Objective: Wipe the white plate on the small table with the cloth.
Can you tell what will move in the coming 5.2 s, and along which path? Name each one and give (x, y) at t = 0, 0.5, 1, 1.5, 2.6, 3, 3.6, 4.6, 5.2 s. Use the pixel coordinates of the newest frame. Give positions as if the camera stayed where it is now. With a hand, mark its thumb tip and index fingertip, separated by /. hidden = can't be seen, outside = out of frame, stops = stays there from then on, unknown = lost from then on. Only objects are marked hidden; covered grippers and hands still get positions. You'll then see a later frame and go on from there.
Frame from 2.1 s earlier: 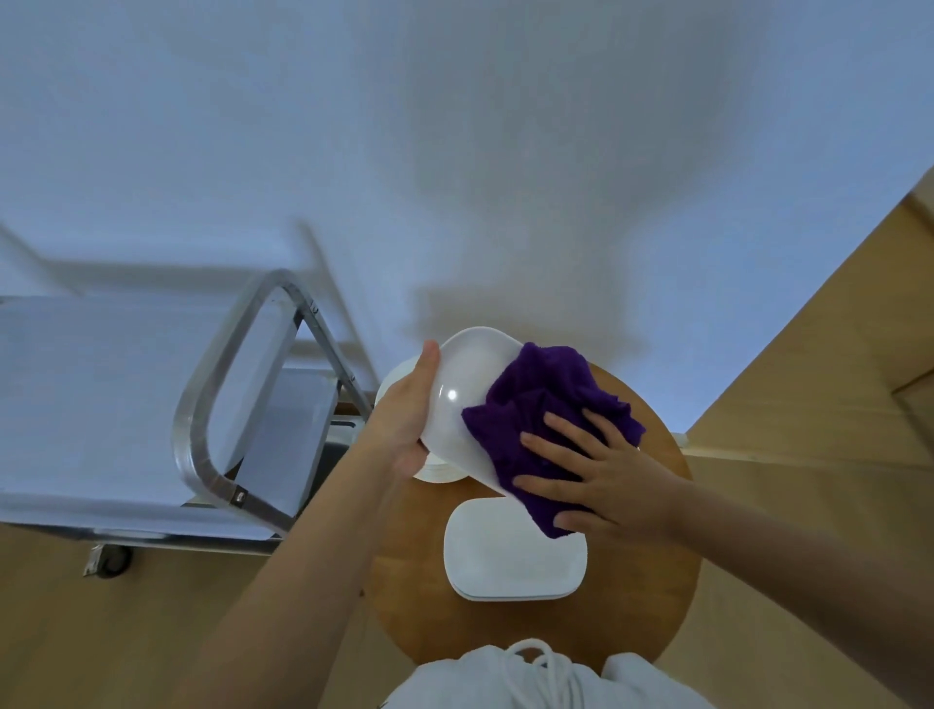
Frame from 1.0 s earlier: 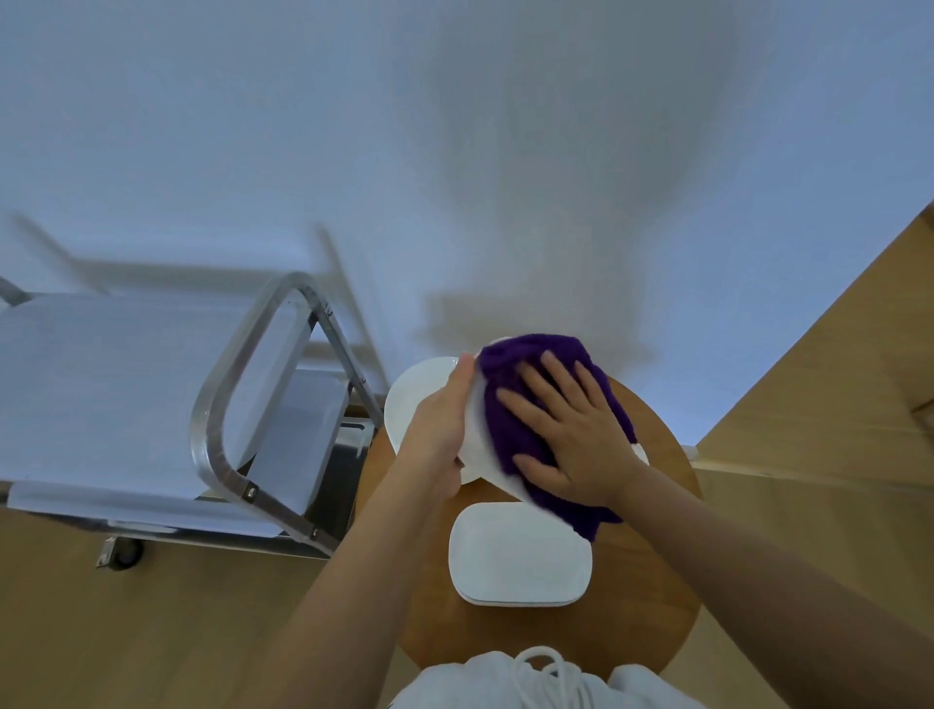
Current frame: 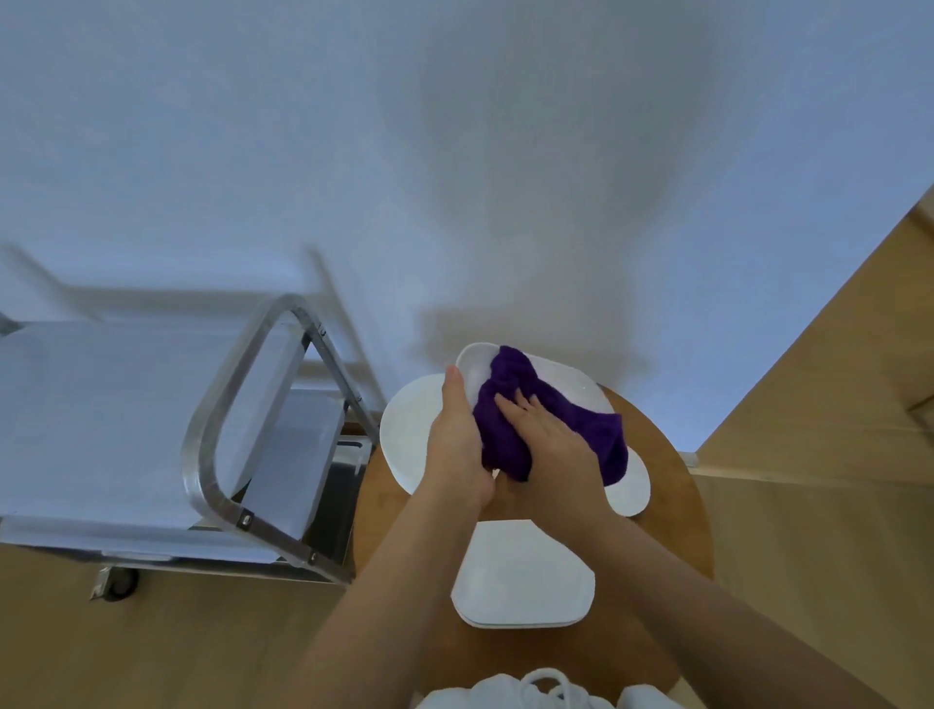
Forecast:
purple cloth: (540, 417) (581, 436) (603, 453) (519, 425) (568, 419) (567, 426) (563, 480) (618, 442) (555, 432)
white rounded rectangular plate: (533, 412) (538, 399) (492, 414) (500, 470) (528, 386) (524, 433) (550, 389) (507, 426) (542, 430)
left hand: (454, 362)/(484, 388) (459, 417)/(481, 415) (474, 436)/(471, 397) (498, 476)/(507, 435) (555, 407)/(533, 381) (475, 370)/(510, 384) (566, 422)/(571, 381) (408, 395)/(427, 405) (472, 392)/(500, 392)
right hand: (492, 458)/(495, 393) (570, 387)/(569, 369) (621, 368)/(618, 383) (465, 385)/(457, 366) (559, 359)/(563, 364) (534, 385)/(534, 363) (565, 372)/(531, 375) (614, 366)/(602, 384) (506, 406)/(534, 377)

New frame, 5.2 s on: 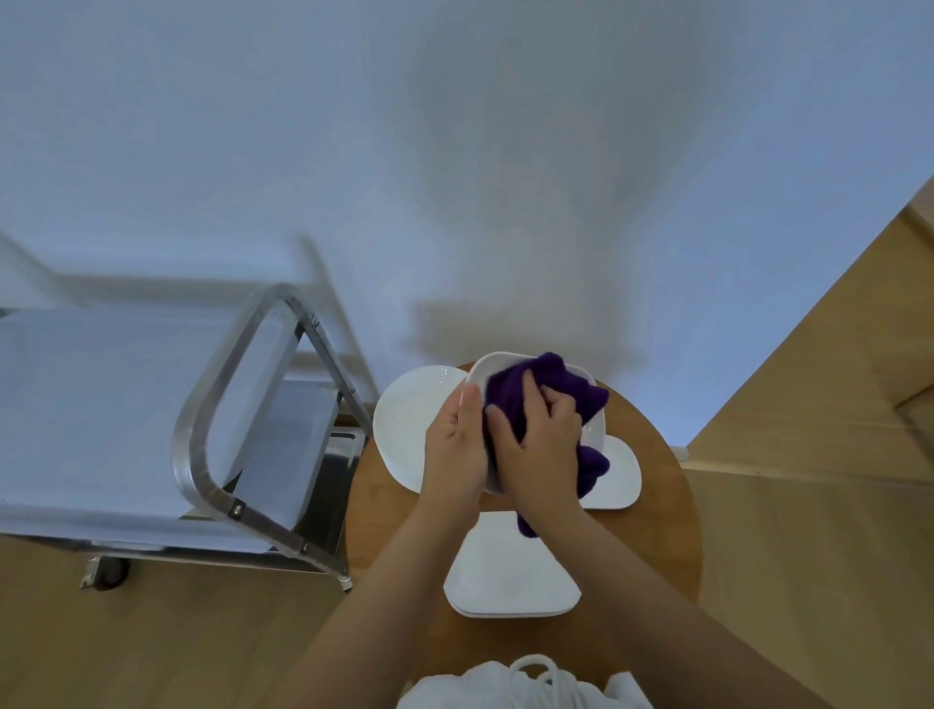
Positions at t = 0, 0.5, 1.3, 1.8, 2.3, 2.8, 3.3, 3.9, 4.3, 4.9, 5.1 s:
purple cloth: (547, 424) (522, 462) (614, 552) (603, 545) (611, 534) (620, 501) (629, 498) (642, 501) (639, 466) (584, 448) (539, 424)
white rounded rectangular plate: (534, 421) (505, 445) (505, 563) (511, 565) stops
white rounded rectangular plate: (601, 474) (601, 474) (601, 474) (601, 474) (601, 474) (601, 474) (609, 373) (607, 355) (595, 378) (544, 442) (538, 438)
left hand: (465, 383)/(492, 383) (418, 401)/(440, 414) (439, 521)/(453, 535) (444, 533)/(428, 545) (491, 519)/(468, 505) (533, 470)/(515, 472) (521, 473)/(507, 469) (521, 463)/(518, 460) (511, 421)/(517, 422) (481, 416)/(505, 418) (462, 407)/(487, 405)
right hand: (499, 398)/(527, 369) (487, 522)/(477, 483) (615, 516)/(613, 533) (602, 509)/(600, 518) (609, 500)/(604, 507) (618, 475)/(615, 478) (624, 468)/(621, 475) (643, 465)/(635, 476) (663, 421)/(652, 424) (550, 431)/(603, 408) (500, 422)/(538, 376)

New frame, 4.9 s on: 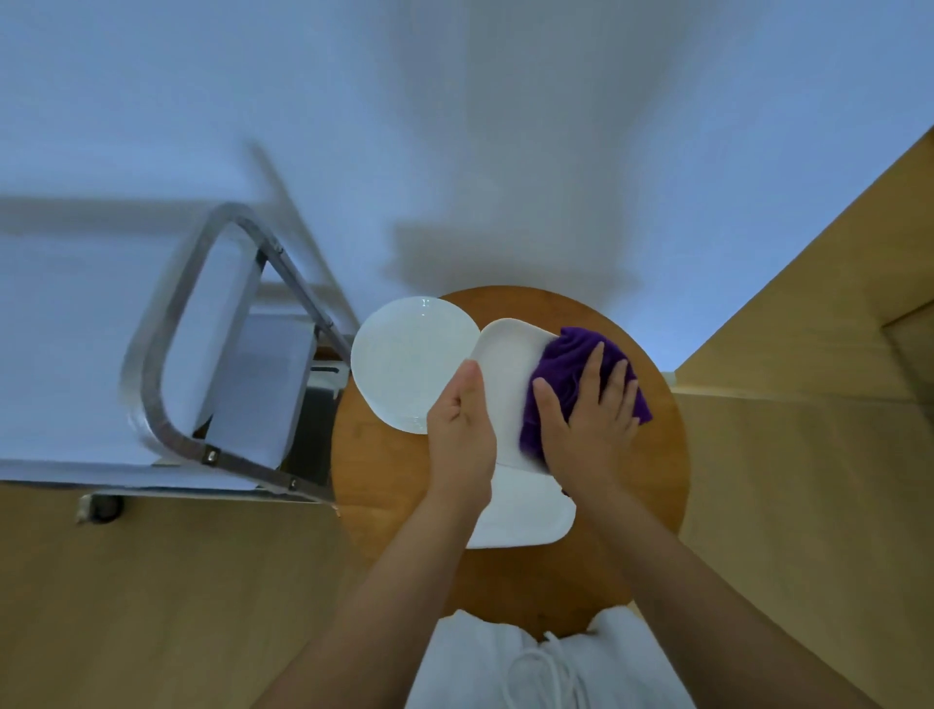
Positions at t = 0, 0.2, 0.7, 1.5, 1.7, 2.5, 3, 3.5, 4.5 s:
purple cloth: (581, 387) (532, 364) (477, 388) (501, 385) (500, 408) (556, 422) (567, 426) (483, 361) (547, 385)
white rounded rectangular plate: (543, 398) (541, 390) (512, 375) (487, 332) (492, 337) (453, 381) (471, 375) (477, 454) (491, 393)
left hand: (466, 357)/(494, 359) (445, 347)/(473, 345) (395, 314)/(433, 329) (435, 313)/(445, 313) (438, 312)/(456, 316) (399, 287)/(448, 311) (463, 378)/(473, 337) (498, 396)/(511, 367) (485, 376)/(497, 330)
right hand: (545, 370)/(602, 343) (489, 363)/(532, 309) (466, 435)/(434, 386) (483, 436)/(485, 394) (496, 454)/(484, 420) (510, 451)/(507, 406) (540, 352)/(523, 377) (453, 351)/(463, 290) (496, 319)/(537, 270)

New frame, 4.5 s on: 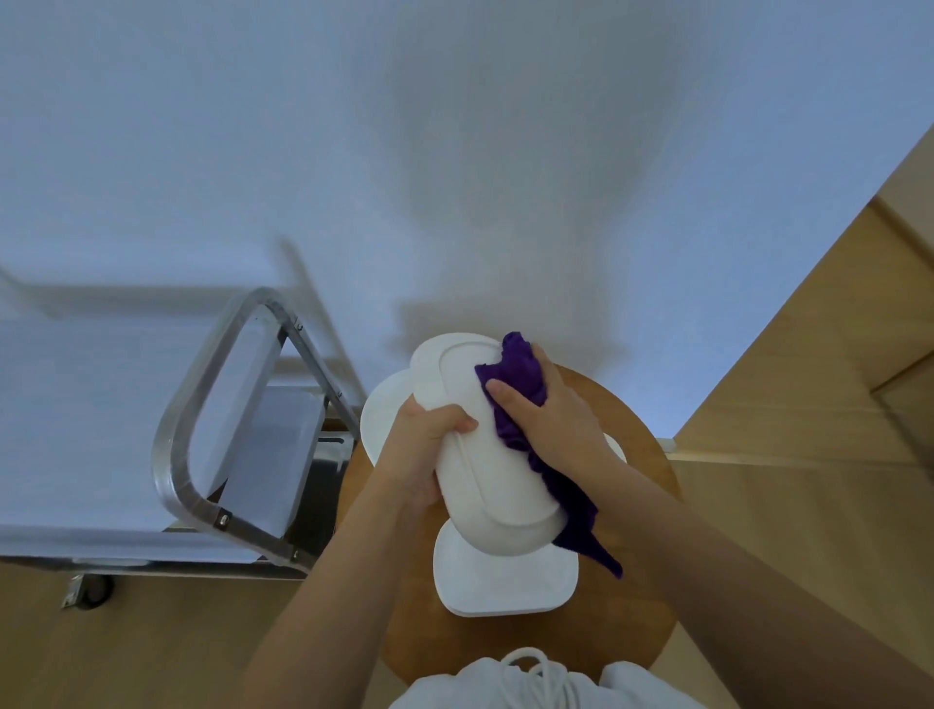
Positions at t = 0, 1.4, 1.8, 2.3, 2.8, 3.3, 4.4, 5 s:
purple cloth: (537, 436) (539, 438) (559, 473) (586, 436) (528, 339) (470, 458) (581, 513) (593, 517)
white rounded rectangular plate: (487, 443) (522, 404) (507, 382) (479, 402) (506, 422) (485, 402) (474, 541) (503, 549)
left hand: (482, 427)/(491, 386) (533, 404)/(542, 400) (529, 432)/(508, 369) (418, 379)/(438, 385) (460, 375)/(481, 374) (424, 382)/(451, 395) (459, 504)/(453, 512) (472, 506)/(476, 504)
right hand: (490, 378)/(524, 338) (531, 387)/(504, 397) (548, 402)/(543, 404) (584, 350)/(559, 382) (507, 343)/(518, 318) (458, 476)/(440, 455) (571, 492)/(568, 477) (582, 494)/(580, 482)

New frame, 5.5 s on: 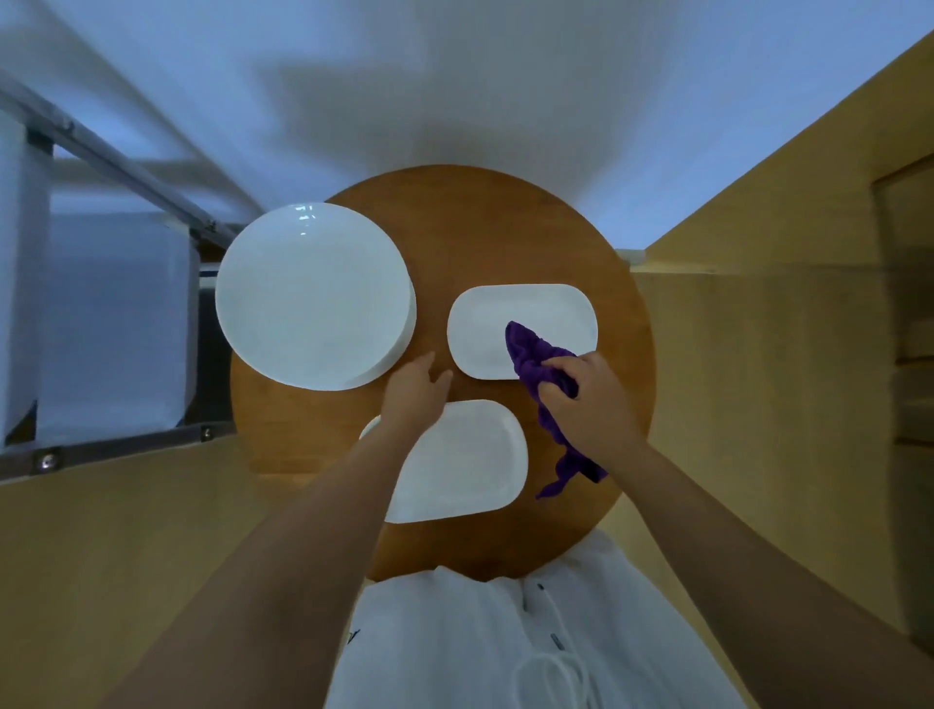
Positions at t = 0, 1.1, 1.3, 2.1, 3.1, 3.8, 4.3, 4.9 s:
purple cloth: (552, 398) (632, 360) (601, 339) (393, 386) (453, 400) (386, 437) (406, 465) (395, 431)
white rounded rectangular plate: (521, 332) (541, 329) (527, 347) (461, 391) (348, 396) (403, 558) (290, 467) (443, 416)
left hand: (447, 368)/(427, 349) (461, 299)/(487, 301) (447, 311)/(464, 309) (268, 337)/(346, 348) (104, 301)/(236, 319) (304, 336)/(361, 391) (85, 303)/(168, 351) (224, 354)/(298, 385)
right hand: (541, 371)/(544, 352) (641, 303)/(647, 292) (563, 351)/(618, 283) (295, 420)/(314, 313) (475, 463)/(420, 427) (473, 433)/(304, 457) (452, 519)/(343, 471) (330, 487)/(288, 395)

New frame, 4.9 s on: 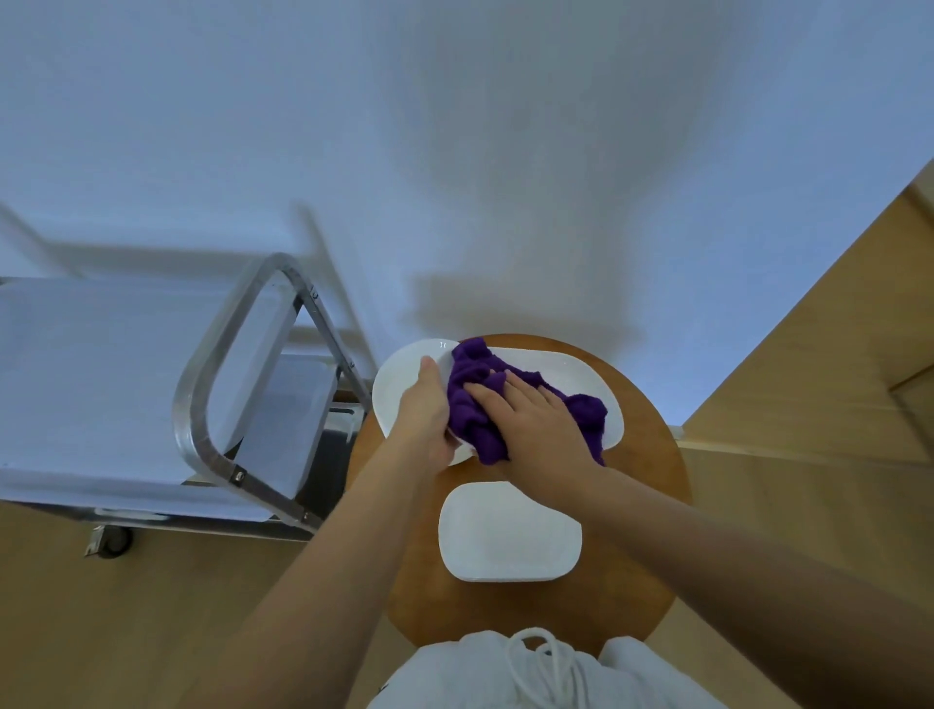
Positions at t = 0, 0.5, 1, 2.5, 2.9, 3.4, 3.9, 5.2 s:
purple cloth: (511, 402) (554, 443) (610, 396) (585, 433) (591, 455) (630, 495) (628, 505) (601, 530)
white rounded rectangular plate: (536, 401) (524, 383) (498, 401) (532, 414) (541, 393) (512, 460) (509, 528) (512, 531)
left hand: (433, 358)/(461, 380) (459, 389)/(467, 404) (406, 365)/(449, 370) (549, 468)/(547, 427) (507, 431)/(463, 396) (455, 491)/(459, 477) (451, 546)/(447, 536) (449, 504)/(446, 531)
right hand: (470, 435)/(463, 375) (573, 330)/(563, 339) (646, 336)/(610, 362) (569, 365)/(572, 378) (578, 417)/(588, 407) (612, 444)/(621, 451) (612, 476)/(618, 481) (581, 517)/(583, 523)

